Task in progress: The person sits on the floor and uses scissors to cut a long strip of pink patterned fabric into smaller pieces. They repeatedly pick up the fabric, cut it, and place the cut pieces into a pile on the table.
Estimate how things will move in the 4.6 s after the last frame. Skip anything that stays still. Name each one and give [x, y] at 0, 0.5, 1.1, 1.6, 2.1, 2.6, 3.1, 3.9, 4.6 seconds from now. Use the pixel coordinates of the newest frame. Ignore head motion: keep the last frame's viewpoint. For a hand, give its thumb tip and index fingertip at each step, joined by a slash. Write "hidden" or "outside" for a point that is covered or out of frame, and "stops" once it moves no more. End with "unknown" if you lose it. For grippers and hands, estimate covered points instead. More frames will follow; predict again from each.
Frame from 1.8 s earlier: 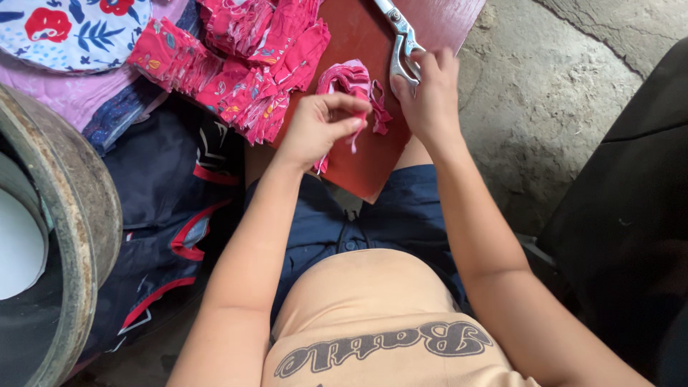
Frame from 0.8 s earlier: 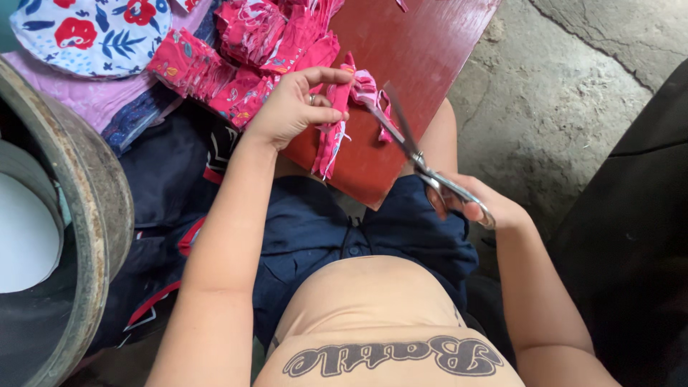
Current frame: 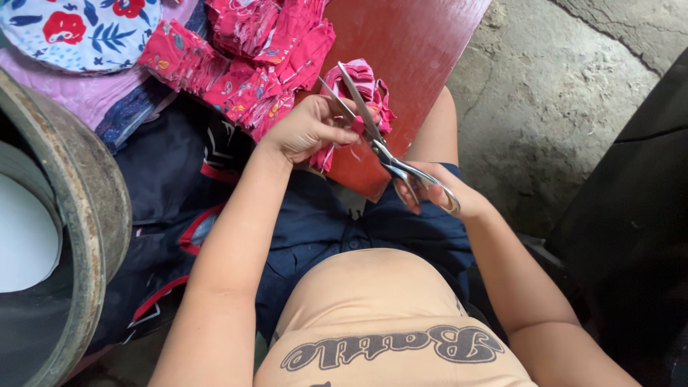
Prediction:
silver metal scissors: [380, 148] [379, 149] [424, 141] [429, 144] [428, 149] [409, 151] [396, 138] [409, 132] [401, 121]
layered pink fabric strip: [348, 99] [358, 91] [359, 81] [345, 88] [340, 87] [346, 89] [356, 73] stops
small pink fabric scraps: [385, 110] [385, 110] [385, 110] [385, 110] [385, 110] [385, 110] [385, 110] [380, 102] [371, 124]
left hand: [352, 140]/[366, 115] [357, 140]/[372, 116] [376, 120]/[369, 110] [378, 79]/[383, 72] [373, 75]/[380, 64] [376, 79]/[381, 73] [366, 78]/[348, 36] [374, 84]/[377, 95] [378, 92]/[374, 100]
right hand: [445, 192]/[402, 192] [426, 191]/[413, 202] [475, 176]/[426, 194] [469, 183]/[427, 197] [470, 187]/[424, 196] [442, 184]/[405, 200] [428, 183]/[394, 191] [465, 172]/[400, 147] [423, 156]/[418, 182]

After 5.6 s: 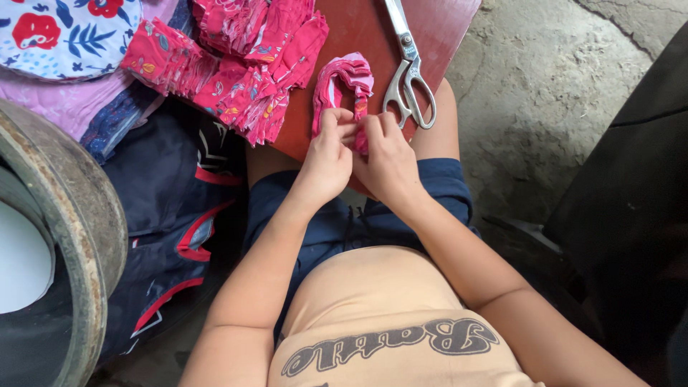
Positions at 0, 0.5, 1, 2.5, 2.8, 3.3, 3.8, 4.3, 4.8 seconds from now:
silver metal scissors: [409, 48] [409, 48] [409, 48] [407, 50] [405, 53] [423, 82] [424, 86] [415, 26] [417, 20]
layered pink fabric strip: [338, 81] [359, 80] [335, 112] [359, 82] [339, 107] [343, 103] [350, 82] [347, 93] [358, 85]
small pink fabric scraps: [361, 131] [400, 64] hidden hidden hidden hidden hidden hidden hidden
left hand: [342, 146]/[349, 116] [338, 97]/[343, 70] [336, 29]/outside [345, 88]/[346, 46] [352, 65]/[351, 60] [354, 64]/[359, 63] [359, 105]/[337, 63] [331, 126]/[326, 95] [351, 98]/[345, 87]
right hand: [356, 152]/[367, 124] [399, 76]/[403, 68] outside [398, 97]/[408, 80] [400, 110]/[413, 86] [410, 122]/[428, 131] [411, 122]/[423, 136] [409, 82]/[425, 65] [383, 52]/[381, 44]

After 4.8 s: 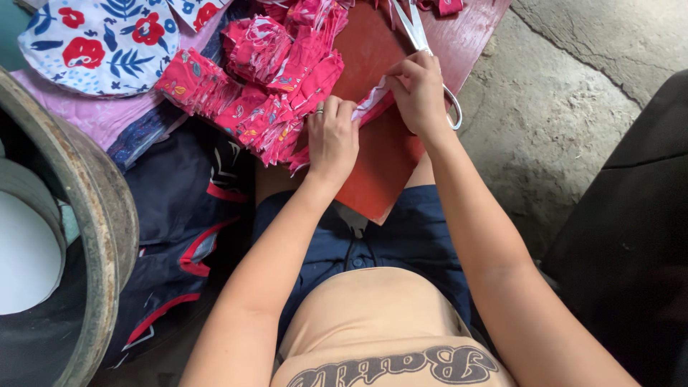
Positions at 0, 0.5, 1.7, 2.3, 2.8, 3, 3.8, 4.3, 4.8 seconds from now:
layered pink fabric strip: [365, 109] [367, 107] [357, 122] [342, 123] [346, 115] [352, 111] [367, 96] stops
left hand: [359, 121]/[354, 110] [357, 123]/[354, 117] [372, 111]/[375, 92] [322, 152]/[319, 140] [334, 147]/[336, 131] [345, 145]/[337, 140] [363, 107]/[360, 99] [354, 103]/[354, 96] [359, 104]/[359, 99]
right hand: [392, 81]/[390, 73] [407, 88]/[405, 83] [372, 99]/[375, 80] [371, 90]/[380, 74] [366, 93]/[377, 79] [375, 85]/[382, 78] [411, 80]/[410, 77] [397, 92]/[393, 86] [382, 78]/[398, 62]

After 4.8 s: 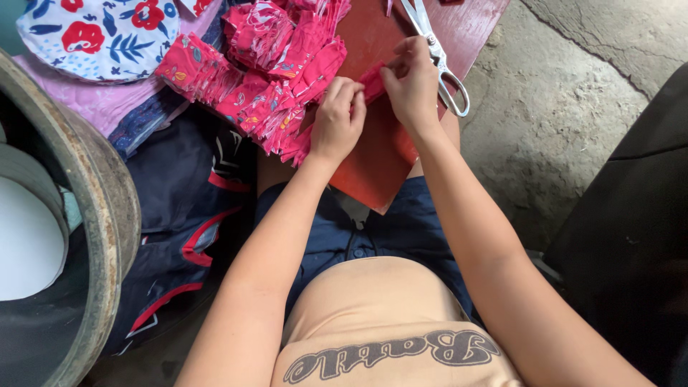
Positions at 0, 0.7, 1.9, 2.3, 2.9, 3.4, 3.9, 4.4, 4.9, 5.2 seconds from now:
layered pink fabric strip: [370, 84] [361, 94] [357, 136] [362, 136] [360, 155] stops
pink leaf-print fabric strip: hidden hidden [341, 100] [341, 100] [349, 92] [342, 105] [345, 99] [339, 115] [334, 111] [349, 91]
left hand: [360, 94]/[361, 88] [367, 87]/[363, 47] [350, 144]/[354, 121] [335, 140]/[333, 128] [333, 127]/[336, 115] [319, 124]/[313, 109] [317, 110]/[313, 101] [331, 117]/[324, 96] [306, 134]/[305, 127] [321, 130]/[320, 121]
right hand: [384, 67]/[401, 50] [381, 72]/[372, 69] [368, 139]/[350, 112] [391, 129]/[392, 109] [346, 128]/[339, 118] [376, 74]/[388, 75] [379, 68]/[389, 55] [336, 98]/[327, 97] [379, 132]/[365, 124] [342, 150]/[337, 122]

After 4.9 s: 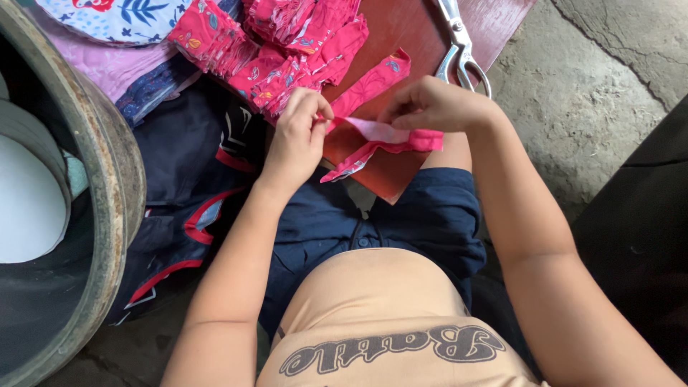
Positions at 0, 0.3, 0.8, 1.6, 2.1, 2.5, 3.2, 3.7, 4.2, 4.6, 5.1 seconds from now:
silver metal scissors: [458, 32] [458, 32] [458, 32] [458, 32] [458, 32] [468, 35] [478, 75] [447, 164] [451, 163] [449, 167] [438, 198]
layered pink fabric strip: [376, 147] [376, 147] [376, 147] [376, 147] [376, 147] [409, 136] [404, 123] [407, 115] [401, 118] [399, 124] [395, 123]
pink leaf-print fabric strip: [355, 99] [372, 80] [355, 98] [361, 92] [371, 89] [359, 90] stops
left hand: [324, 120]/[325, 112] [341, 117]/[341, 108] [327, 117]/[329, 108] [325, 117]/[326, 110] [347, 124]/[340, 109] [392, 139]/[383, 126] [397, 124]/[393, 116] [403, 109]/[398, 108] [388, 115]/[383, 118] [382, 124]/[379, 121] [374, 128]/[373, 125]
right hand: [398, 125]/[384, 116] [358, 140]/[356, 111] [390, 118]/[393, 110] [404, 64]/[416, 53] [442, 53]/[449, 46] [452, 78]/[471, 68] [454, 115]/[470, 128] [437, 201]/[436, 214] [440, 194]/[440, 212] [450, 199]/[445, 217] [459, 236]/[444, 246]

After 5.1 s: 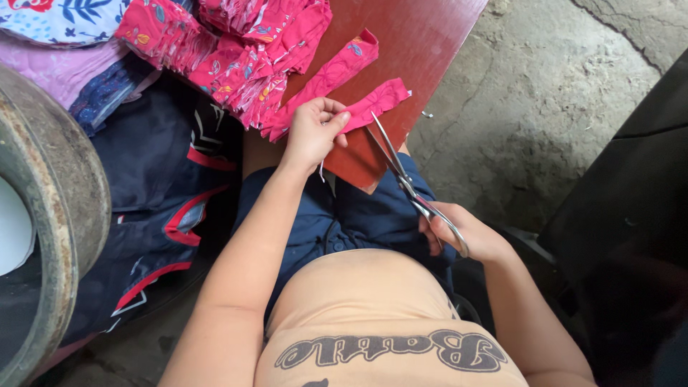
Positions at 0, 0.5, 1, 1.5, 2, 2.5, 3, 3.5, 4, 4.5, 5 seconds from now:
silver metal scissors: [406, 185] [383, 166] [381, 165] [382, 165] [400, 73] [415, 52] [419, 51] [431, 46] [426, 36] [391, 166] [394, 178]
layered pink fabric strip: [363, 110] [362, 121] [356, 123] [348, 128] [352, 141] [353, 144] [364, 129] [367, 127] [359, 122] [350, 126] [351, 122]
left hand: [347, 116]/[346, 113] [349, 124]/[348, 123] [348, 124]/[347, 122] [344, 122]/[344, 121] [360, 130]/[359, 127] [356, 141]/[364, 130] [355, 127]/[348, 126] [358, 124]/[352, 122] [339, 136]/[327, 125] [333, 135]/[339, 117] [328, 133]/[334, 112]
right hand: [437, 222]/[426, 232] [407, 201]/[403, 219] [391, 202]/[400, 218] [391, 204]/[400, 216] [367, 142]/[386, 141] [382, 122]/[396, 120] [385, 123]/[399, 119] [392, 117]/[406, 114] [396, 106]/[409, 103] [446, 212]/[425, 217] [450, 220]/[436, 225]

